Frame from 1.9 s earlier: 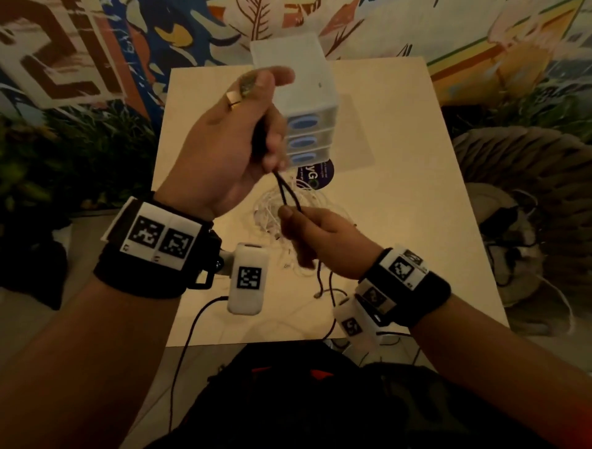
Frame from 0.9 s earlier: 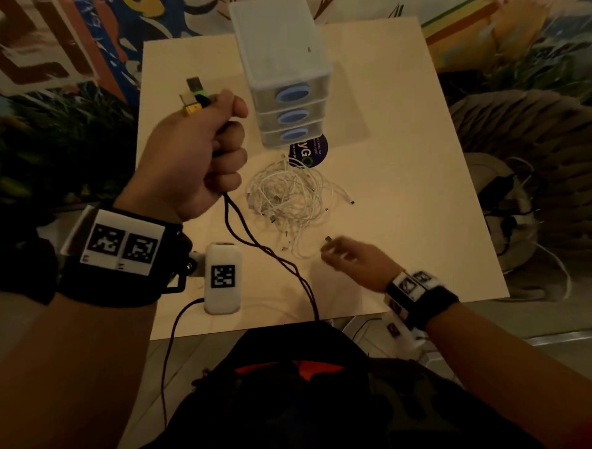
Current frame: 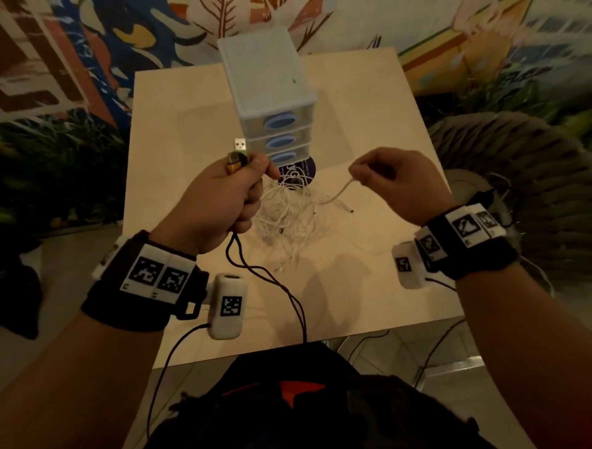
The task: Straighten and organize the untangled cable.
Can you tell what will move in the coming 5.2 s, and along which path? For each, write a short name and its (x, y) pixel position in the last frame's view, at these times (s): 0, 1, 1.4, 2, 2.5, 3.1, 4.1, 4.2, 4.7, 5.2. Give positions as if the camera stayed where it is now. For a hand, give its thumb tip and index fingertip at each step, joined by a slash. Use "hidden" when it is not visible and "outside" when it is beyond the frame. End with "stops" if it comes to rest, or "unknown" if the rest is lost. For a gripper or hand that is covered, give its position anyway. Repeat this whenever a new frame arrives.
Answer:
bunch of black USB cables: (264, 273) (296, 284) (294, 279) (284, 276) (293, 284) (287, 277) (277, 276) (279, 277) (279, 271) (276, 269)
tangle of white cables: (288, 209) (304, 196) (307, 197) (299, 207) (299, 203) (300, 206) (298, 210) (300, 209) (303, 211) (297, 216)
short white USB cable: (339, 193) (352, 214) (348, 236) (329, 210) (321, 213) (317, 207) (293, 211) (297, 210) (298, 185) (290, 181)
left hand: (260, 158)/(274, 176) (311, 208)/(304, 213) (317, 209)/(293, 221) (281, 216)/(276, 209) (300, 226)/(296, 216) (290, 200)/(278, 214) (280, 223)/(275, 208) (291, 223)/(284, 205) (278, 193)/(272, 198) (266, 182)/(266, 190)
right hand: (356, 167)/(354, 172) (383, 185)/(373, 187) (365, 203)/(355, 212) (341, 197)/(336, 210) (330, 198)/(330, 209) (324, 200)/(323, 205) (314, 194)/(317, 214) (312, 193)/(316, 213) (321, 187)/(323, 189) (323, 189)/(317, 176)

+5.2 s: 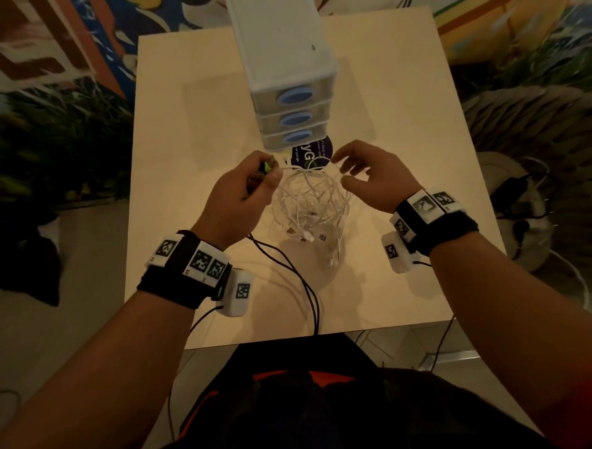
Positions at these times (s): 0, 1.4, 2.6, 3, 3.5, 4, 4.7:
bunch of black USB cables: (287, 265) (269, 265) (265, 247) (260, 237) (280, 236) (308, 275) (264, 236)
short white USB cable: (305, 168) (304, 155) (298, 184) (293, 226) (320, 227) (344, 267) (296, 254)
left hand: (278, 169)/(277, 177) (238, 155)/(239, 176) (226, 114)/(243, 133) (169, 72)/(197, 105) (185, 78)/(209, 112) (358, 217)/(340, 202) (255, 125)/(263, 117)
right hand: (341, 175)/(335, 160) (390, 131)/(390, 120) (330, 183)/(332, 208) (339, 257)/(345, 280) (390, 255)/(394, 277) (359, 220)/(353, 242) (339, 311)/(335, 324)

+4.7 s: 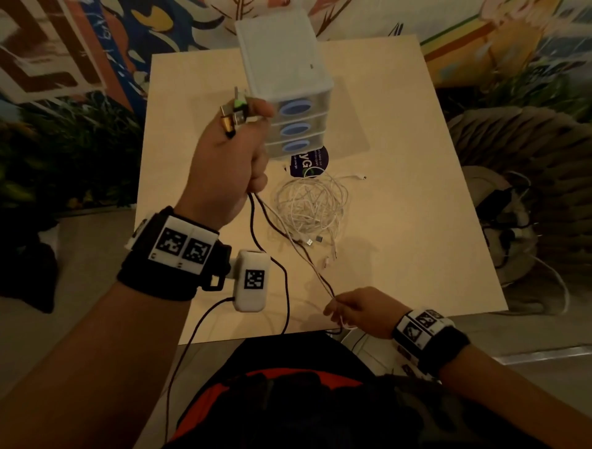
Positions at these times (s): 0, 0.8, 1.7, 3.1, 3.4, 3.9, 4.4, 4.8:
bunch of black USB cables: (266, 224) (293, 187) (285, 247) (279, 266) (283, 267) (282, 273) (290, 273) (296, 274)
tangle of white cables: (312, 206) (312, 206) (312, 206) (312, 206) (313, 198) (317, 190) (324, 189) (323, 179)
short white USB cable: (294, 245) (345, 262) (303, 269) (283, 294) (284, 296) (282, 301) (280, 338) (277, 338)
left hand: (261, 127)/(269, 119) (279, 111)/(293, 106) (262, 162)/(271, 159) (262, 190)/(273, 189) (268, 195)/(279, 195) (274, 199)/(285, 199) (301, 202)/(304, 200) (319, 200)/(314, 188)
right hand: (334, 304)/(330, 318) (287, 197)/(304, 218) (330, 250)/(334, 273) (323, 235)/(328, 238) (314, 237)/(328, 233) (336, 209)/(334, 212) (351, 174)/(344, 186) (352, 169)/(341, 180)

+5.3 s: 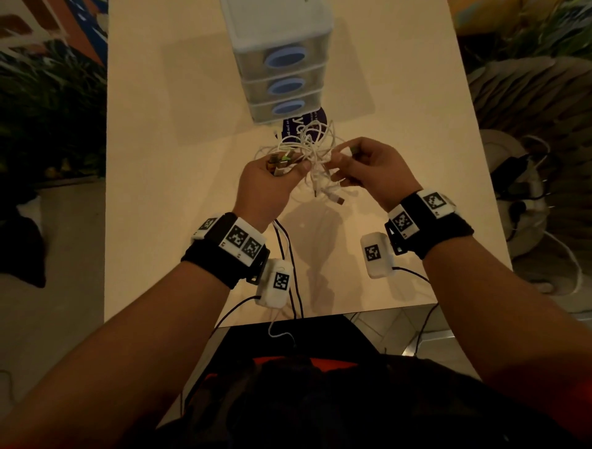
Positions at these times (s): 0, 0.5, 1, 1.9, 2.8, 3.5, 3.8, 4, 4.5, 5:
bunch of black USB cables: (289, 252) (290, 256) (280, 257) (283, 261) (281, 253) (278, 252) (277, 251) (276, 253) (272, 256) (266, 259)
tangle of white cables: (310, 151) (303, 157) (302, 177) (294, 191) (296, 195) (292, 192) (292, 190) (293, 190) (295, 193) (292, 188)
short white USB cable: (272, 329) (276, 329) (275, 330) (276, 316) (280, 311) (277, 306) stops
left hand: (306, 163)/(301, 156) (308, 166)/(305, 164) (292, 167)/(289, 170) (303, 170)/(305, 183) (270, 154)/(272, 174) (274, 159)/(267, 181) (273, 160)/(265, 181) (271, 161)/(264, 184) (268, 166)/(267, 186) (257, 173)/(270, 166)
right hand: (332, 155)/(334, 157) (314, 169)/(311, 170) (330, 165)/(332, 165) (314, 173)/(314, 142) (326, 173)/(320, 146) (308, 185)/(301, 183) (304, 181)/(299, 176) (304, 177)/(307, 176) (307, 179)/(304, 178) (299, 164)/(304, 166)

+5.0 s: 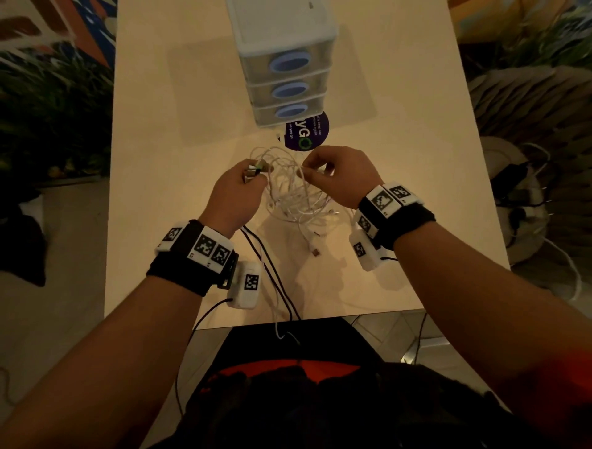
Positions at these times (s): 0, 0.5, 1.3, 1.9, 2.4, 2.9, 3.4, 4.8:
bunch of black USB cables: (267, 259) (274, 253) (281, 257) (282, 249) (282, 237) (271, 253) (270, 262) (277, 245)
tangle of white cables: (295, 188) (298, 190) (310, 189) (308, 181) (301, 182) (309, 179) (311, 182) (302, 191)
white USB cable: hidden hidden (289, 111) (269, 123) (259, 97) (275, 106) (351, 78) (319, 125)
left hand: (260, 174)/(273, 168) (278, 167)/(263, 169) (309, 164)/(301, 170) (296, 151)/(300, 154) (286, 135)/(297, 139) (286, 154)/(290, 169) (283, 172)/(269, 188) (302, 152)/(305, 136)
right hand: (302, 167)/(307, 168) (308, 158)/(308, 161) (301, 129)/(300, 129) (323, 155)/(311, 150) (293, 166)/(289, 151) (312, 135)/(314, 143) (346, 106)/(347, 121) (306, 152)/(307, 148)

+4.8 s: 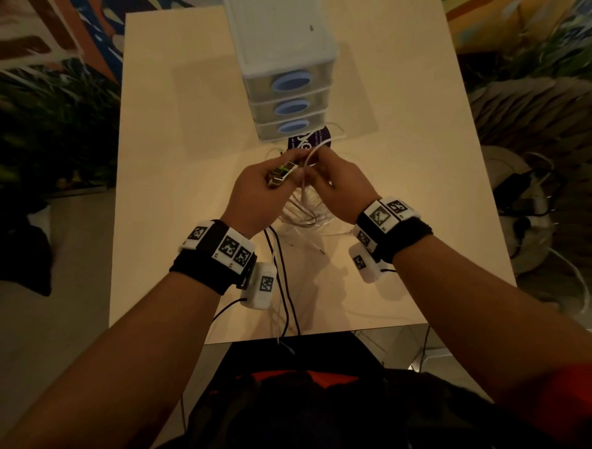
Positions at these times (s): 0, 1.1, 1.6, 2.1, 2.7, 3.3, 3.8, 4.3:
bunch of black USB cables: (279, 262) (291, 277) (279, 293) (266, 300) (272, 285) (269, 271) (263, 250) (269, 242)
tangle of white cables: (303, 208) (324, 216) (310, 202) (306, 203) (309, 212) stops
short white USB cable: (280, 319) (282, 323) (277, 327) (268, 331) (268, 315) (276, 338) (275, 332) (280, 335)
white USB cable: (320, 144) (348, 147) (387, 156) (416, 162) (346, 151) (304, 196) (309, 218) (296, 255)
left hand: (303, 170)/(307, 154) (334, 185)/(329, 189) (314, 211)/(309, 222) (282, 219)/(278, 237) (280, 185)/(287, 184) (262, 146)/(266, 179) (225, 114)/(233, 148) (245, 106)/(255, 138)
right hand: (308, 169)/(308, 165) (337, 159)/(335, 159) unknown

